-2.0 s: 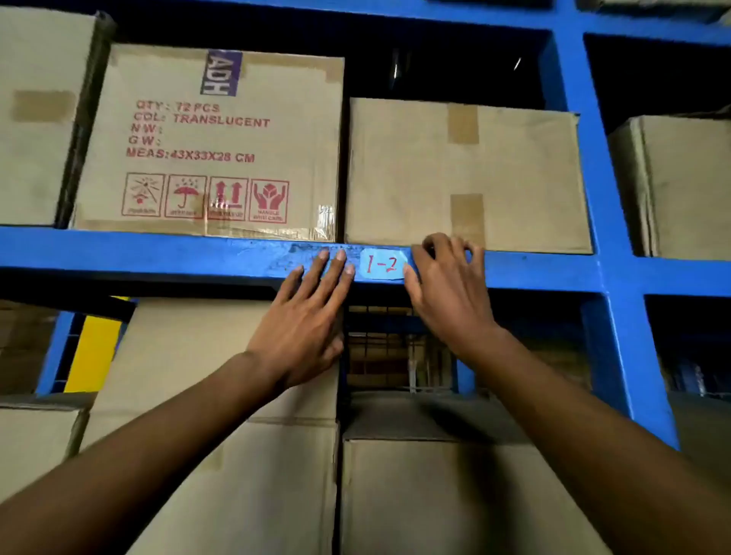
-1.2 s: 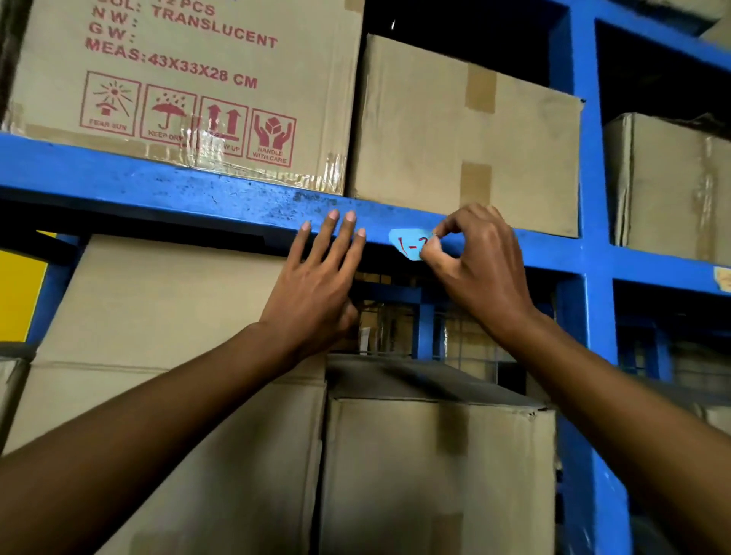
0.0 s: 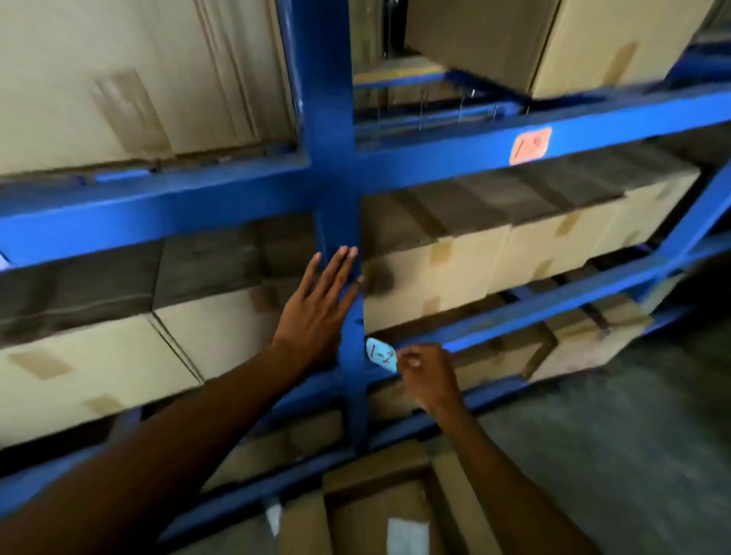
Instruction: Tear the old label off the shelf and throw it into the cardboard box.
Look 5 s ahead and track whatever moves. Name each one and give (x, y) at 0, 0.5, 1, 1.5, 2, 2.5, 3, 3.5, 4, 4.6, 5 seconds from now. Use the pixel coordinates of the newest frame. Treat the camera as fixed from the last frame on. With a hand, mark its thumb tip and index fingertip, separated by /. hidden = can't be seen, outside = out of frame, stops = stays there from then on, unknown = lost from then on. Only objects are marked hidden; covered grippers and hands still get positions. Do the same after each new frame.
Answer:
light blue 1-2 label: (382, 355) (419, 493) (412, 495) (416, 521) (416, 492) (407, 501) stops
purple 1-4 label: (2, 262) (2, 262) (2, 262) (2, 262) (2, 262) (2, 262) (2, 262) (2, 262) outside outside outside
left hand: (340, 321)/(360, 269) (344, 371)/(362, 316) (345, 374)/(362, 316) (348, 373)/(361, 315) (349, 378)/(361, 321) (317, 385)/(329, 316) outside outside outside outside outside
right hand: (400, 360)/(394, 361) (417, 489)/(424, 489) (417, 493)/(422, 484) (414, 494)/(412, 493) (428, 485)/(424, 489) (398, 460)/(392, 459) (83, 280)/(93, 262) outside outside outside outside

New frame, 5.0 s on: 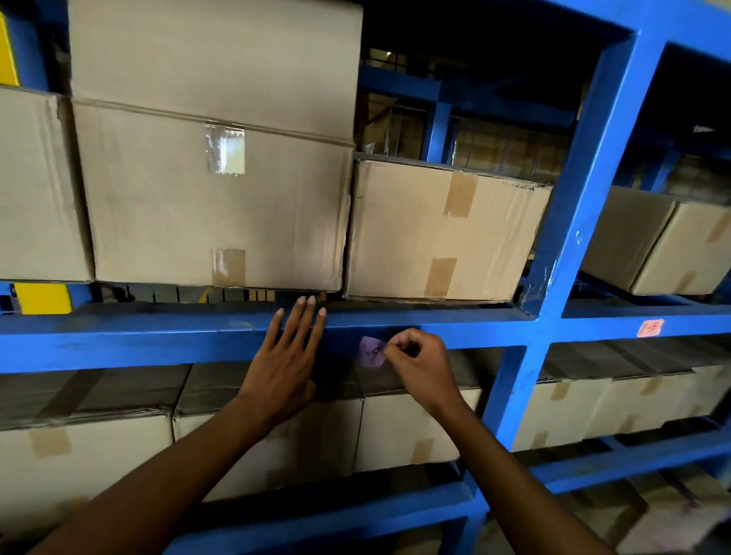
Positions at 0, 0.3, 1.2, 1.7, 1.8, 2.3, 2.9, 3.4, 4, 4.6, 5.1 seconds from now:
purple 1-4 label: (372, 351) (470, 351) outside outside outside stops
left hand: (321, 373)/(323, 306) (382, 395)/(401, 330) (512, 472)/(522, 433) (505, 486)/(513, 445) (506, 487)/(514, 445) (553, 462)/(554, 419) (728, 177)/outside (698, 90)/outside (662, 112)/outside (665, 105)/outside (650, 149)/(711, 79)
right hand: (382, 348)/(382, 350) (482, 354)/(481, 356) outside outside outside (585, 514)/(586, 520) outside outside outside outside outside

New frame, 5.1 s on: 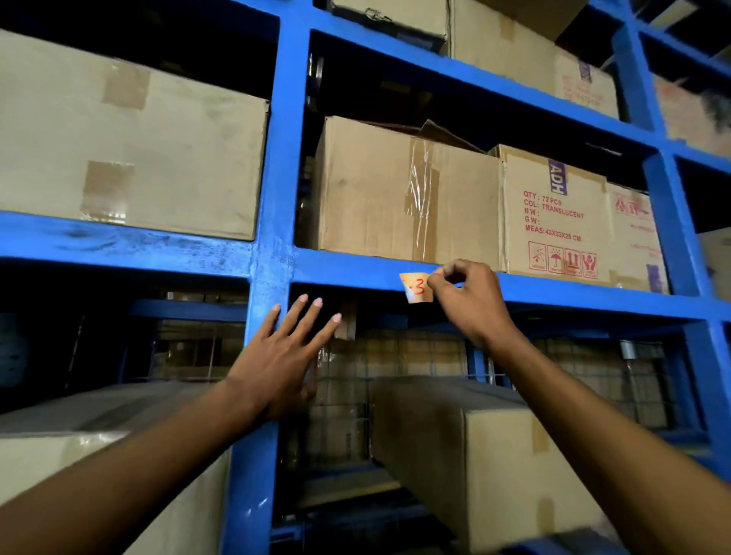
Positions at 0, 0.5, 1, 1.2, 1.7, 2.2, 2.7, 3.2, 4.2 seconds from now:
orange 1-3 label: (417, 287) (297, 516) outside outside hidden hidden hidden hidden hidden
left hand: (319, 378)/(338, 307) outside/(259, 500) outside outside outside outside outside outside outside
right hand: (432, 275)/(430, 284) (341, 494)/(327, 501) outside outside unknown

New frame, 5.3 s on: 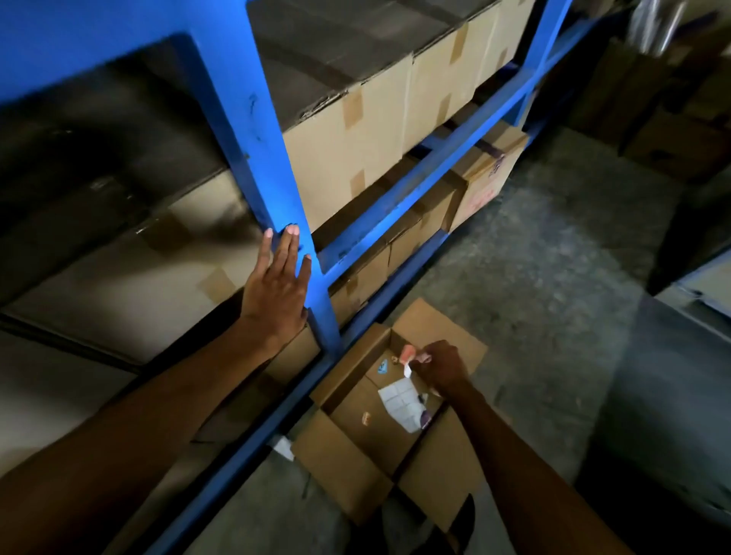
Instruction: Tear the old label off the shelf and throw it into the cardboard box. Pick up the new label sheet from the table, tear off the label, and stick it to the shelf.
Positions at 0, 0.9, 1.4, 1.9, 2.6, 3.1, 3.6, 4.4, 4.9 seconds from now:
salmon pink 1-5 label: (408, 356) (440, 407) hidden hidden hidden hidden hidden hidden hidden
left hand: (308, 301)/(307, 247) (436, 311)/(436, 263) outside outside outside outside unknown
right hand: (410, 363)/(424, 355) (511, 360)/(507, 366) outside outside outside outside unknown

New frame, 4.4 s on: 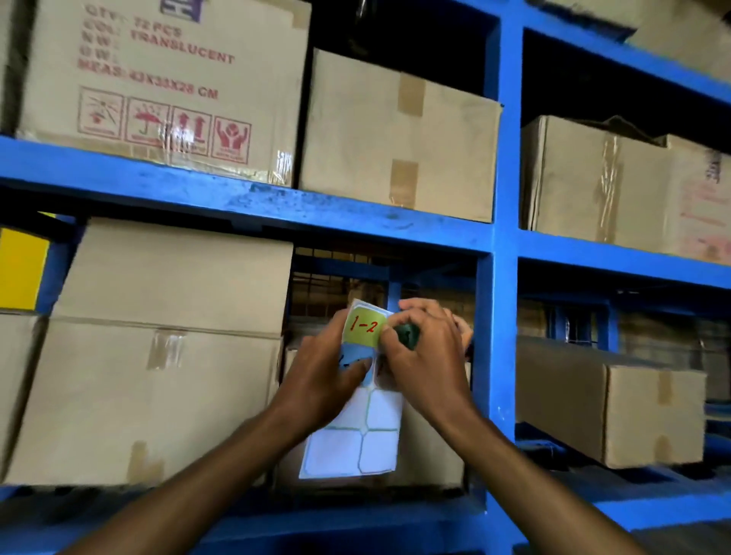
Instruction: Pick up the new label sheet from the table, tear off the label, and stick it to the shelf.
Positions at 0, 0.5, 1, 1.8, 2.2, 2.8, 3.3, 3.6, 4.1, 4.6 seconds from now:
white sheet of numbered labels: (360, 392) (301, 329) (280, 300) (276, 298) (272, 301) (273, 303) (270, 303) (268, 301) (262, 292) (277, 322)
lime green 1-2 label: (364, 326) (338, 255) (329, 208) stops
left hand: (370, 357)/(376, 316) (308, 295)/(292, 222) (304, 272)/(307, 195) (294, 271)/(310, 200) (292, 272)/(311, 201) (292, 273)/(310, 202) (291, 272)/(310, 202) (288, 271)/(313, 204) (288, 274)/(312, 195) (295, 294)/(309, 218)
right hand: (384, 330)/(382, 334) (354, 244)/(360, 253) (349, 198)/(348, 210) (340, 197)/(343, 212) (338, 199)/(346, 211) (344, 199)/(346, 207) (342, 201)/(346, 203) (366, 201)/(368, 199) (364, 228)/(344, 191) (381, 271)/(357, 224)

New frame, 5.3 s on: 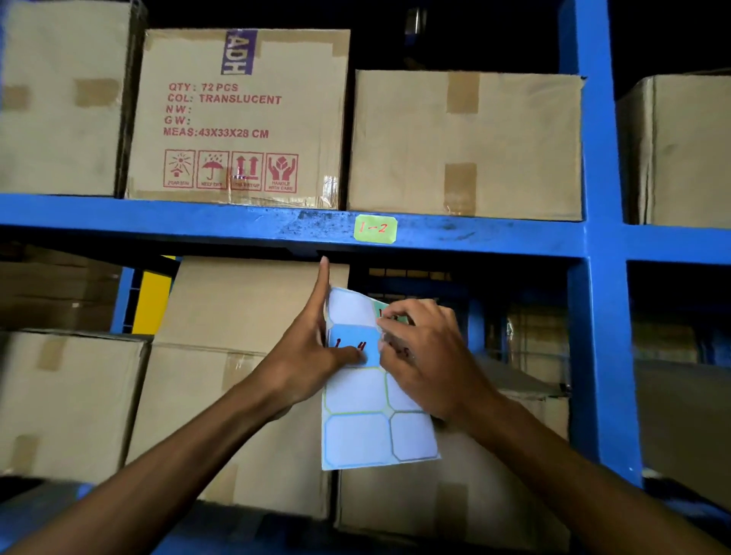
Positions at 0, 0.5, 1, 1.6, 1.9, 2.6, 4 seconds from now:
white sheet of numbered labels: (375, 381) (355, 388) (305, 396) (279, 398) (283, 396) (273, 399) (261, 406)
left hand: (362, 350)/(327, 251) (336, 379)/(349, 309) (276, 387)/(302, 314) (275, 365)/(280, 312) (281, 366)/(283, 311) (267, 367)/(271, 312) (256, 375)/(261, 317)
right hand: (383, 344)/(380, 334) (363, 372)/(368, 338) (315, 379)/(320, 357) (295, 358)/(297, 342) (297, 358)/(301, 347) (290, 368)/(291, 351) (284, 379)/(285, 359)

